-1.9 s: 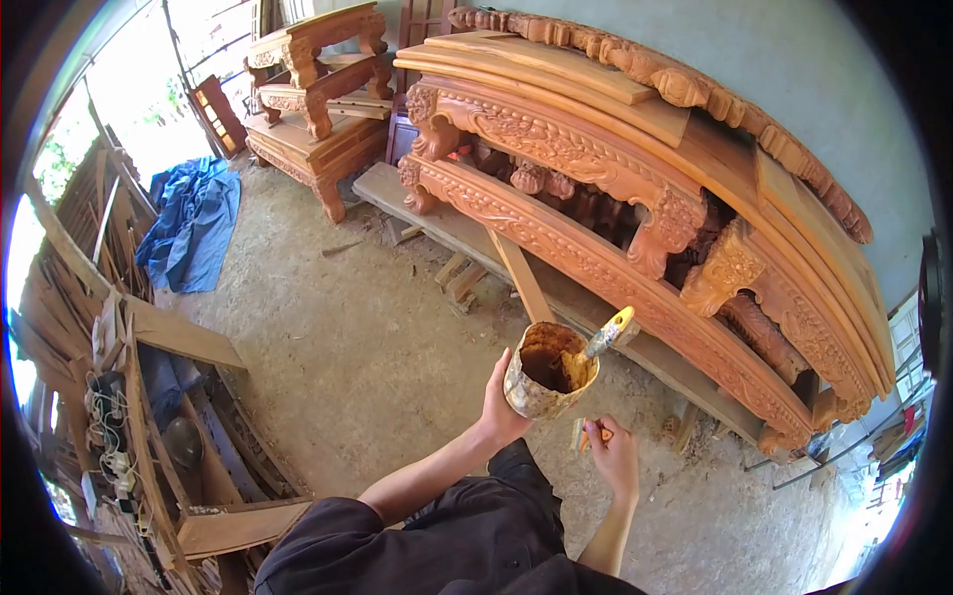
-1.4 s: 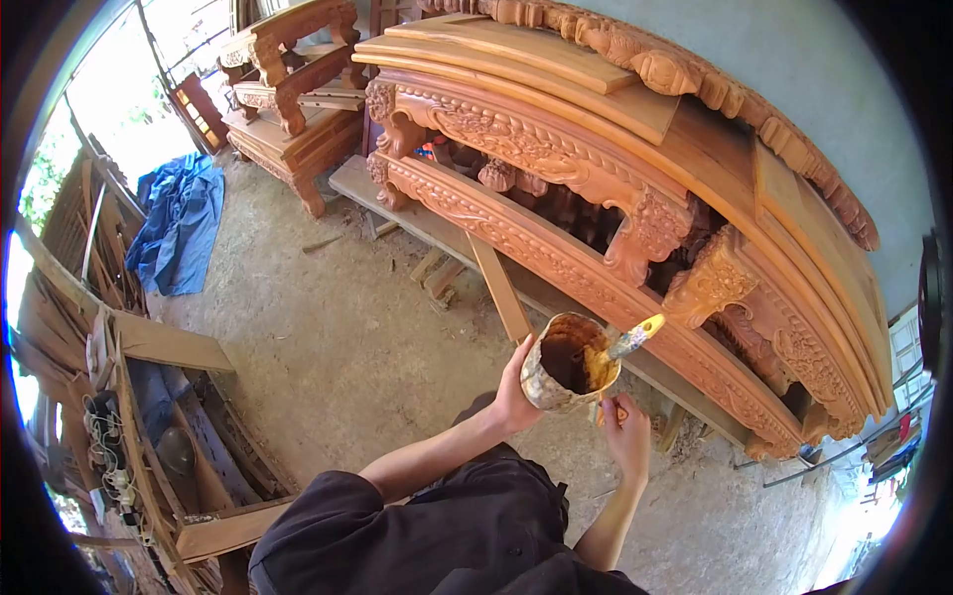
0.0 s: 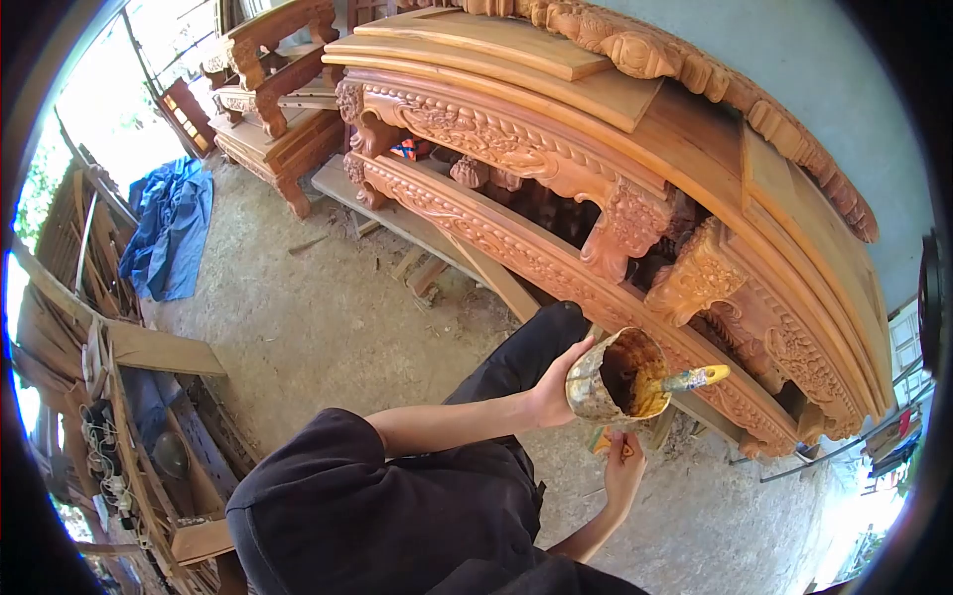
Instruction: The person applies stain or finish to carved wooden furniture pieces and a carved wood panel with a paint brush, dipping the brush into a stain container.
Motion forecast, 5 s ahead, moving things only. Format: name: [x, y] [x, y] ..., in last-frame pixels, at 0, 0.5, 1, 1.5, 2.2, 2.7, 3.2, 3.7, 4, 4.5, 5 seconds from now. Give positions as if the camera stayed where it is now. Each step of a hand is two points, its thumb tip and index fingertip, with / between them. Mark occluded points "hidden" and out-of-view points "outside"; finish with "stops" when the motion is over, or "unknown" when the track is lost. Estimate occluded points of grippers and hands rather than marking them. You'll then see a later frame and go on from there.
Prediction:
stain container: [618, 376] [616, 378] [599, 356] [589, 296] [702, 187] [705, 110] [652, 65] [634, 17] outside [553, 17] [541, 28]
orange-handled paint brush: [609, 442] [610, 445] [610, 429] [618, 394] [696, 271] [717, 189] [676, 158] [637, 217] [640, 212] [644, 216] [653, 235]
yellow-handled paint brush: [682, 382] [681, 384] [664, 349] [643, 276] [749, 177] [742, 94] [691, 51] outside outside outside outside
left hand: [589, 338]/[622, 350] [590, 340]/[626, 353] [566, 327]/[601, 334] [547, 270]/[585, 271] [659, 160]/[670, 186] [703, 104]/[683, 94] [658, 92]/[617, 43] [644, 32]/[604, 1] [644, 12]/outside [570, 33]/[519, 11] [580, 74]/[534, 42]
right hand: [621, 431]/[615, 441] [621, 435]/[615, 448] [625, 418]/[614, 429] [651, 350]/[634, 348] [691, 198]/[731, 186] [703, 113]/[723, 106] [688, 89]/[683, 99] [699, 188]/[687, 204] [702, 177]/[688, 181] stops

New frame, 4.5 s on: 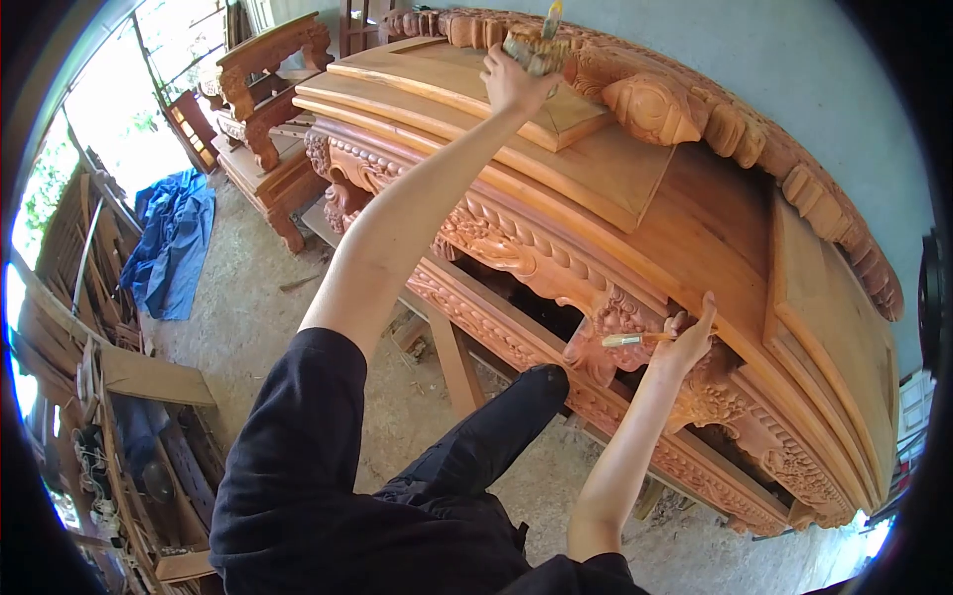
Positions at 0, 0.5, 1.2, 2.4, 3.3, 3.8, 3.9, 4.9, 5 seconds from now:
stain container: [538, 55] [523, 72] stops
orange-handled paint brush: [636, 339] [643, 362] [636, 407] [730, 237] [716, 221] [730, 215] [736, 219] [724, 255] [724, 257]
left hand: [560, 78]/[494, 48] [569, 141]/[507, 96] [464, 223]/[494, 228] [472, 229]/[504, 229] [471, 239]/[504, 246] [467, 223]/[479, 230] [473, 206]/[481, 218] [458, 128]/[432, 140] [406, 130]/[383, 141]
right hand: [710, 293]/[702, 296] [709, 292]/[704, 300] [716, 375]/[699, 376] [716, 235]/[721, 222] [710, 238]/[712, 232] [713, 245]/[714, 232] [713, 247]/[715, 234] [708, 262]/[710, 253] [707, 264]/[709, 255]

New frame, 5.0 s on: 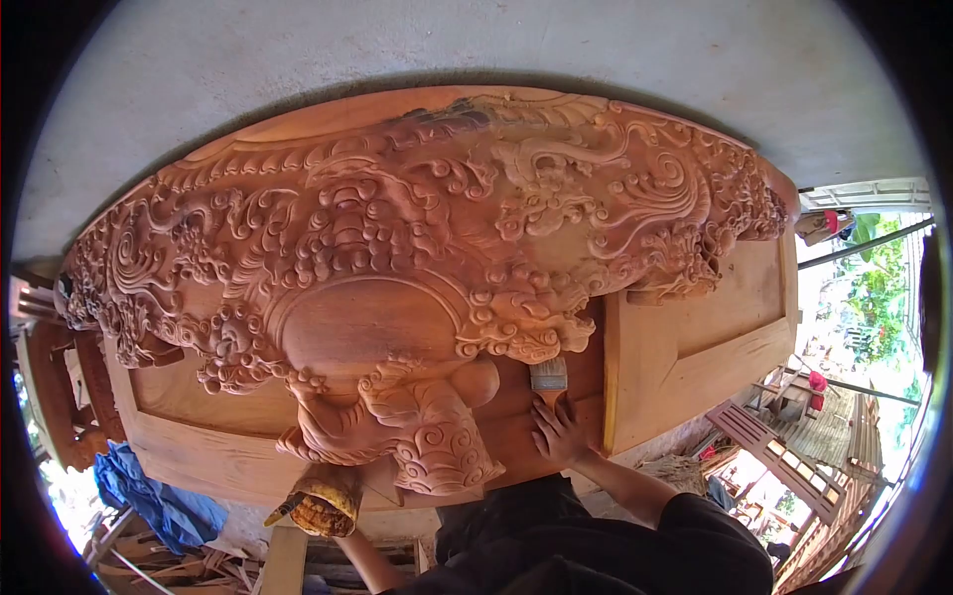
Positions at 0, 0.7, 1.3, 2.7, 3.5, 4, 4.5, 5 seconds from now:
stain container: [325, 500] [325, 500] [325, 500] [325, 501] [317, 491] [324, 527] [402, 582] outside
orange-handled paint brush: [549, 387] [551, 385] [550, 383] [395, 300] [217, 323] [318, 115] [380, 364] outside
yellow-handled paint brush: [284, 509] [284, 509] [284, 509] [288, 510] [272, 495] [280, 536] hidden hidden
left hand: [287, 502]/[274, 496] [240, 481]/[237, 475] [243, 476]/[239, 476] [358, 499]/[317, 517] [345, 471]/[304, 507] [352, 521]/[312, 541] [406, 594]/outside outside
right hand: [535, 433]/[534, 411] [535, 431]/[534, 410] [534, 432]/[532, 412] [442, 225]/[431, 206] [186, 312]/[190, 296] [275, 79]/[278, 73] [616, 571]/[627, 530] outside

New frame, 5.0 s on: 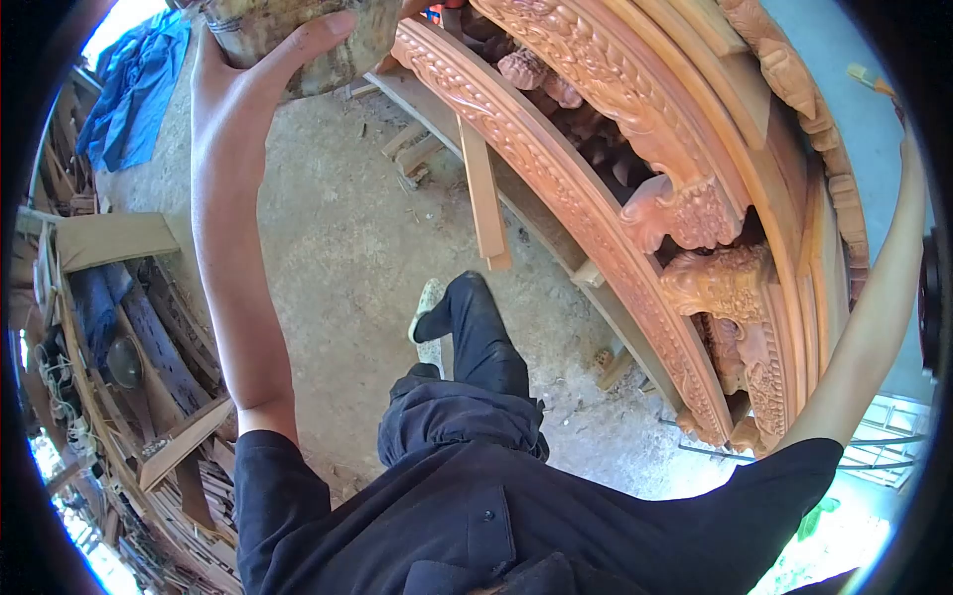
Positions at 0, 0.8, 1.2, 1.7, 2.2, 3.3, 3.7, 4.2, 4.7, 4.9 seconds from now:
stain container: [305, 40] outside outside outside outside outside [786, 6] [803, 36] [806, 49] [810, 55]
orange-handled paint brush: hidden hidden outside outside [789, 25] [850, 124] [846, 127] [858, 148] [838, 106] [837, 105]
yellow-handled paint brush: hidden hidden hidden outside outside hidden hidden [845, 54] [841, 59] [844, 67]

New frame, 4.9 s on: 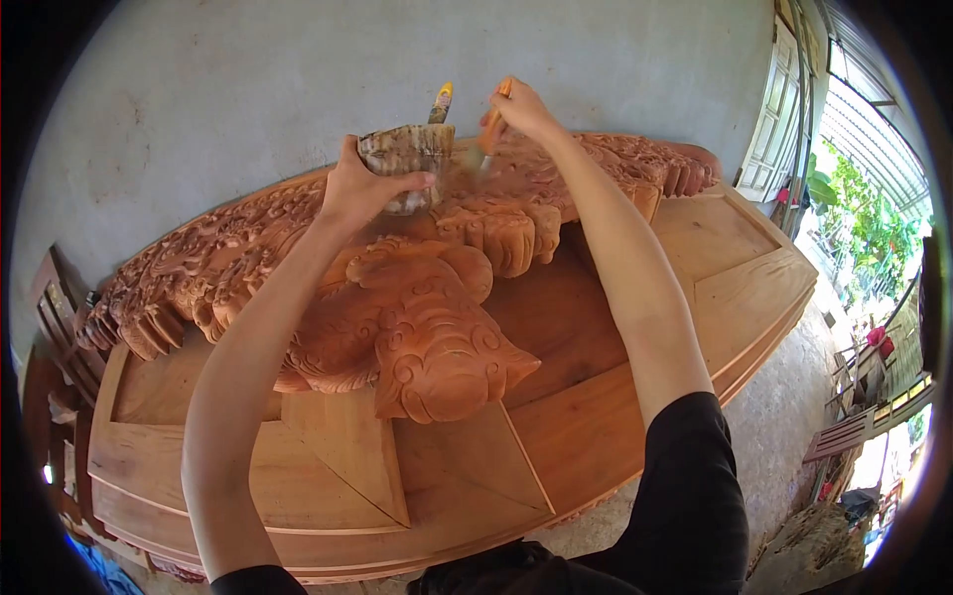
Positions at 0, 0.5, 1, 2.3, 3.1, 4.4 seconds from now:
stain container: [405, 167] [405, 167] [405, 175] [376, 169] [359, 169] [201, 202]
orange-handled paint brush: [488, 135] [490, 137] [494, 131] [447, 117] [422, 127] [556, 177]
yellow-handled paint brush: [439, 106] [430, 102] [421, 107] [385, 106] [370, 102] [187, 123]
left hand: [430, 178]/[361, 149] [427, 174]/[359, 147] [421, 170]/[374, 144] [404, 173]/[344, 159] [383, 170]/[342, 158] [210, 199]/[194, 189]
right hand: [500, 98]/[505, 98] [500, 98]/[502, 99] [501, 90]/[507, 92] [449, 100]/[450, 100] [410, 94]/[413, 98] [513, 125]/[516, 116]

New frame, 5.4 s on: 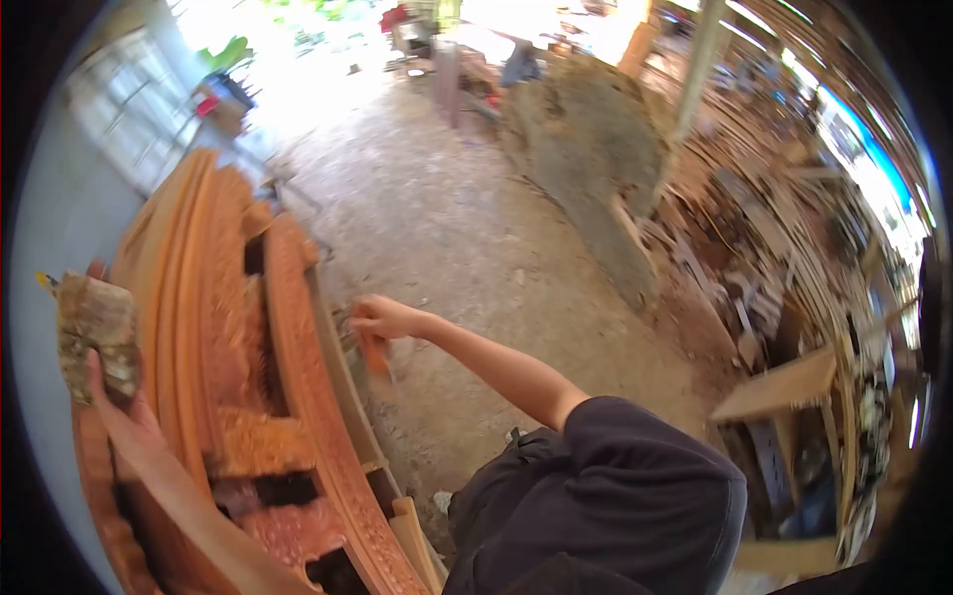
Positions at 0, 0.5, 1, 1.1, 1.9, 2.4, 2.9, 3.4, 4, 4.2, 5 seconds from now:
stain container: [98, 336] [502, 238] [701, 435] [706, 469] [763, 537] outside outside hidden hidden hidden hidden
orange-handled paint brush: [371, 345] [638, 440] [686, 542] [708, 540] [765, 561] outside hidden hidden hidden hidden hidden
yellow-handled paint brush: [48, 283] [505, 158] [745, 437] [743, 486] [765, 568] outside hidden hidden hidden hidden hidden
left hand: [92, 362]/[93, 347] [504, 266]/[484, 226] [677, 440]/[706, 416] [686, 468]/[713, 452] [765, 533]/[770, 530] [764, 593]/outside outside unknown
right hand: [352, 325]/[360, 327] [665, 422]/[663, 425] [685, 562]/[681, 557] [698, 567]/[698, 561] [742, 585]/[745, 582] outside unknown

